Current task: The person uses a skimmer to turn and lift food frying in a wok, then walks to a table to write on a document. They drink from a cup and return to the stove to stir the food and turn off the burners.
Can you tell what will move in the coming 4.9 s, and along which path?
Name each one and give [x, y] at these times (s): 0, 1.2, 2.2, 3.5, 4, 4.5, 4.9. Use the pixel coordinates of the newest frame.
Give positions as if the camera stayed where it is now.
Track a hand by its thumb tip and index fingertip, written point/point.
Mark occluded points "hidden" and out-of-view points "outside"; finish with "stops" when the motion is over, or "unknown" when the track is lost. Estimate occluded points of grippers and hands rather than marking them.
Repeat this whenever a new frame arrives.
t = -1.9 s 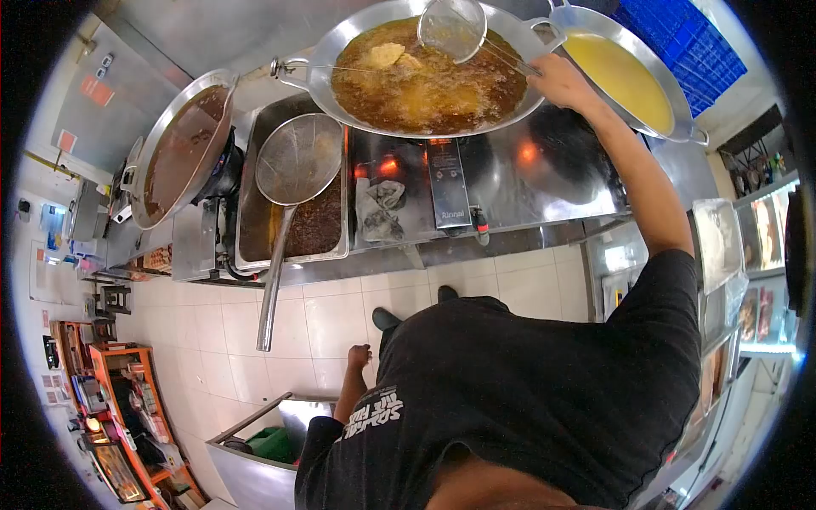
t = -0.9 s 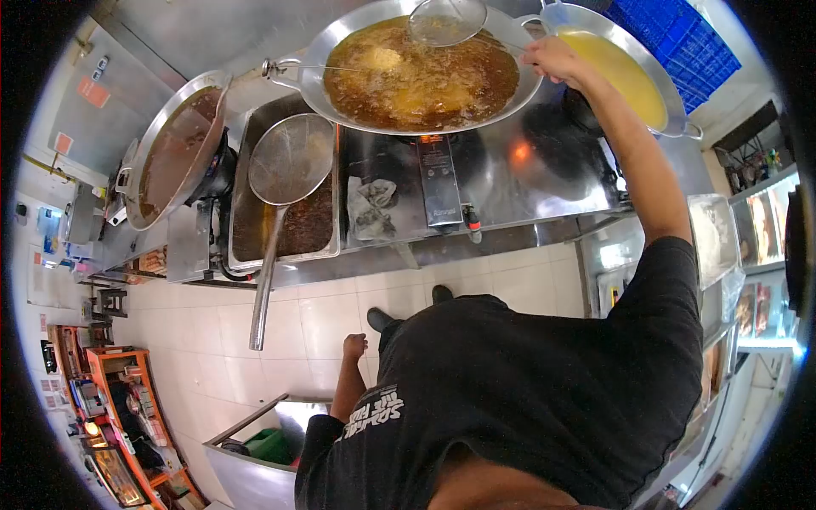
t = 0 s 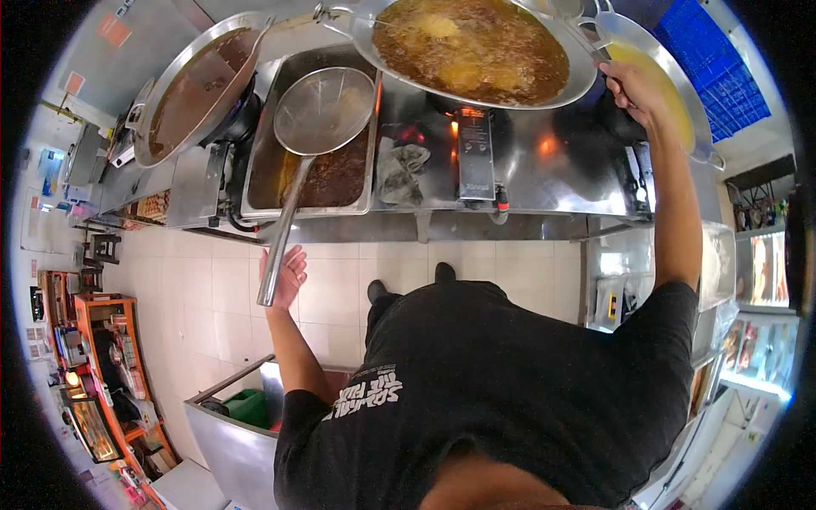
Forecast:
small wire mesh skimmer: [566, 13] [305, 97] [291, 134] [564, 46] [526, 43] [481, 43] [522, 50]
large strainer with long steel handle: [319, 125] [280, 177] [305, 135] [318, 130] stops
golden battered fried piece: hidden hidden hidden hidden hidden [481, 44] [502, 50]
left hand: [272, 251]/[298, 248] [233, 315]/[242, 307] [265, 258]/[275, 249] [328, 314]/[327, 317] [338, 312]/[337, 311] [341, 310]/[342, 317] [339, 305]/[340, 309]
right hand: [607, 66]/[611, 73] [372, 155]/[369, 139] [305, 188]/[307, 193] [616, 62]/[623, 66] [593, 67]/[609, 79] [553, 70]/[561, 77] [592, 96]/[604, 107]

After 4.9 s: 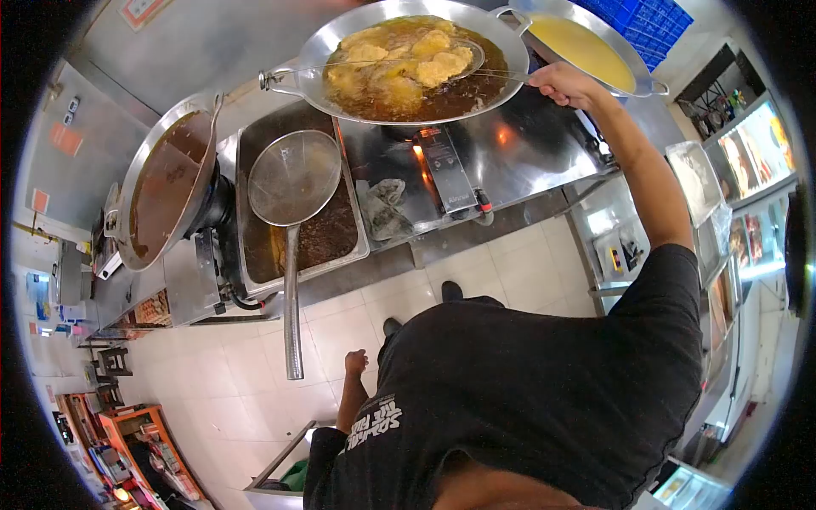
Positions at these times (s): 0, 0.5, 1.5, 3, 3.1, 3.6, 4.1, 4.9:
small wire mesh skimmer: [462, 61] [486, 49] [459, 55] [454, 45] [444, 48] [445, 36] [483, 29] [495, 31]
golden battered fried piece: [444, 66] [464, 63] [432, 89] hidden hidden hidden hidden hidden
golden battered fried piece: hidden hidden hidden [449, 44] [445, 42] [439, 34] [471, 31] [438, 43]
left hand: [365, 351]/[368, 353] [358, 347]/[360, 350] [357, 342]/[356, 348] [377, 372]/[379, 375] [372, 369]/[376, 372] [370, 362]/[375, 365] [367, 328]/[371, 333] [469, 238]/[471, 240]
right hand: [534, 80]/[547, 86] [551, 77]/[555, 78] [562, 116]/[558, 102] [512, 54]/[522, 55] [497, 57]/[506, 59] [512, 54]/[520, 57] [539, 66]/[541, 64] [552, 71]/[557, 78]

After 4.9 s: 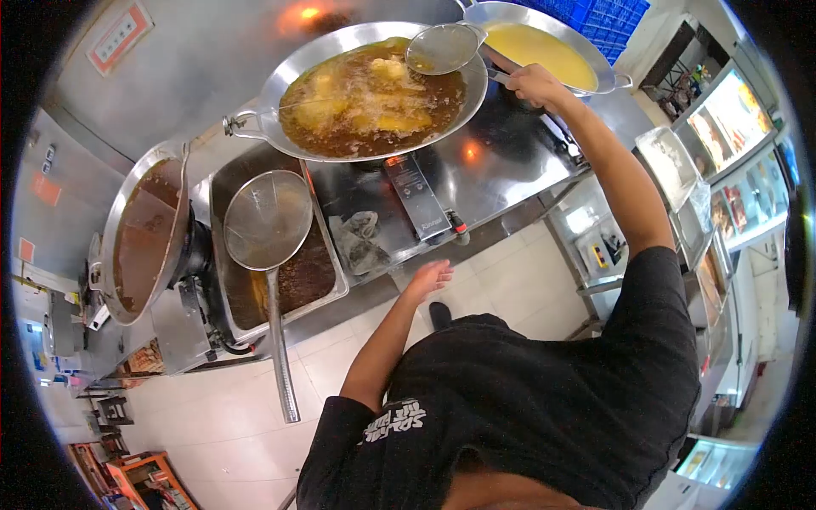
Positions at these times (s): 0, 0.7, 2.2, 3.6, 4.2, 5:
small wire mesh skimmer: [449, 51] [409, 70] [409, 43] [277, 183] [262, 207] [270, 240]
large strainer with long steel handle: [269, 235] [269, 235] [269, 235] [244, 288] [226, 259] [260, 250]
red and black gas valve knob: [459, 226] [440, 240] [456, 229] stops
left hand: [447, 262]/[449, 264] [430, 242]/[438, 248] [370, 310]/[385, 308] [269, 433]/[267, 418] [278, 402]/[267, 394] [260, 362]/[280, 354]
right hand: [510, 85]/[516, 91] [491, 95]/[483, 97] [486, 90]/[478, 92] [333, 252]/[324, 234] [325, 310]/[318, 291] [434, 240]/[432, 245]

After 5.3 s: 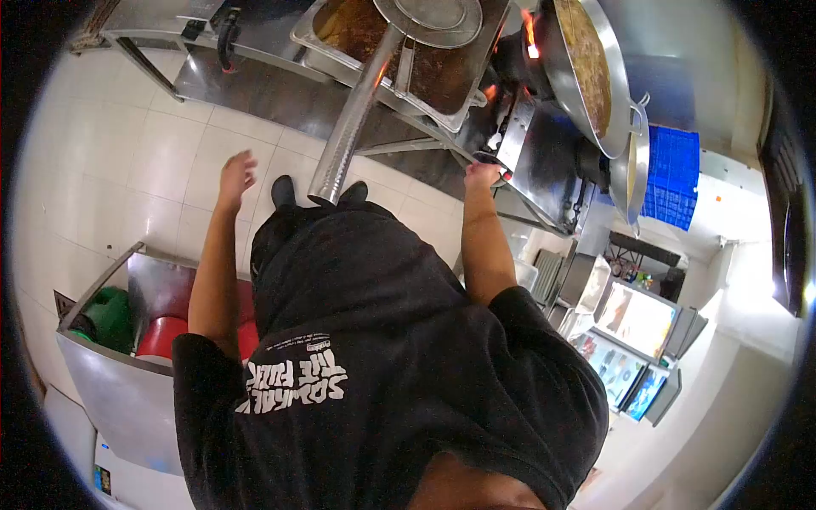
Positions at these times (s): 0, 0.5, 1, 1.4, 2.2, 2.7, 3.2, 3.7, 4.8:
left hand: [247, 152]/[250, 155] [215, 248]/[219, 257] [225, 226]/[223, 228] [233, 262]/[235, 265] [236, 260]/[237, 261] [236, 256]/[238, 258] [232, 263]/[235, 264] [229, 197]/[230, 202] [214, 289]/[210, 293]
right hand: [501, 166]/[488, 161] [499, 167]/[488, 158] [497, 164]/[493, 165] [497, 164]/[494, 166] [495, 164]/[499, 169] [494, 161]/[493, 165] [483, 164]/[480, 170] [421, 261]/[423, 262] [382, 225]/[385, 224]

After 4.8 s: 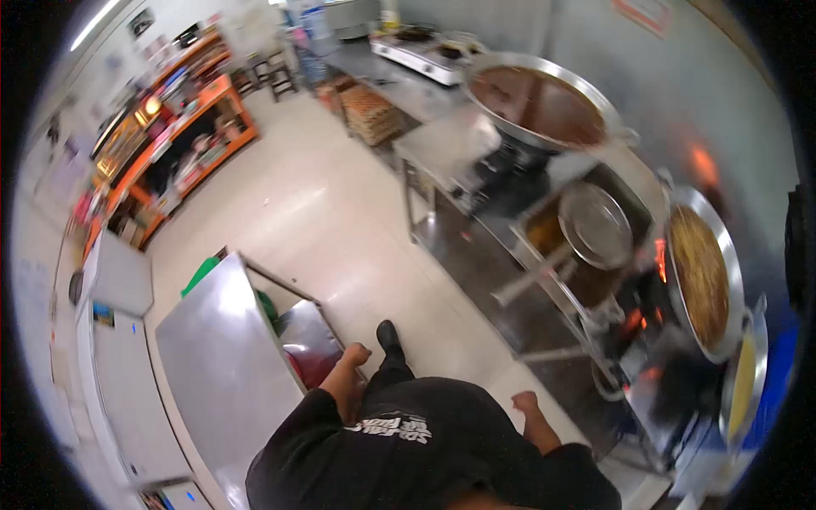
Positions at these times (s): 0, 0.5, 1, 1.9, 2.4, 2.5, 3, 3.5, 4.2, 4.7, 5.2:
left hand: [371, 353]/[363, 355] [311, 278]/[307, 285] [261, 196]/[258, 202] [200, 227]/[201, 233] [159, 206]/[160, 211] [156, 218]/[158, 223] [155, 250]/[155, 251] [103, 305]/[105, 307] [137, 333]/[140, 330] [130, 455]/[134, 455] [166, 476]/[168, 472]
right hand: [512, 401]/[515, 402] [443, 324]/[445, 333] [380, 211]/[383, 215] [267, 154]/[271, 155] [207, 165]/[209, 164] [173, 161]/[177, 163] [123, 193]/[131, 196] [94, 249]/[101, 251] [92, 341]/[96, 339] [93, 400]/[96, 399] [109, 468]/[113, 470]

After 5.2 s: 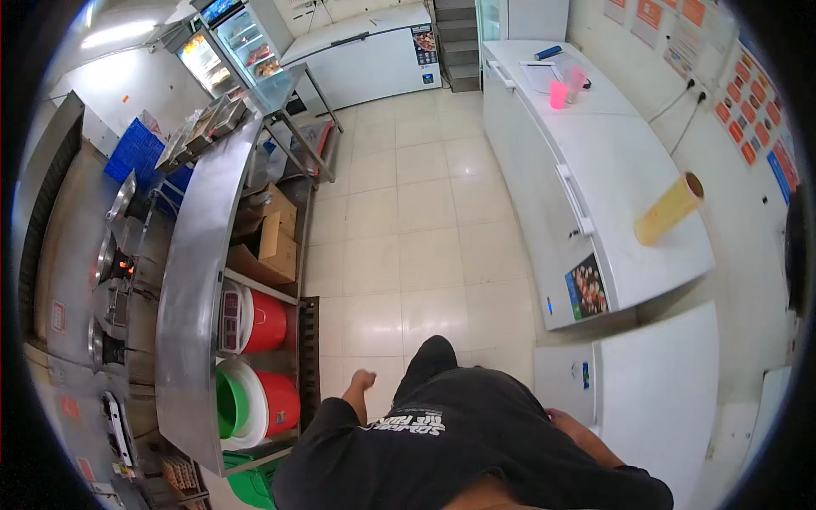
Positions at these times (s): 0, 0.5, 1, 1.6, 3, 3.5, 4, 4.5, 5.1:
left hand: [375, 374]/[371, 379] [403, 218]/[398, 223] [455, 103]/[448, 103] [489, 50]/[489, 53] [521, 56]/[523, 57] [527, 53]/[528, 52] [547, 65]/[549, 66] stops
right hand: [539, 423]/[537, 414] [526, 224]/[529, 225] [518, 69]/[519, 73] [540, 58]/[544, 60] [554, 60]/[551, 64] [549, 63]/[550, 64] [546, 65]/[547, 67] stops

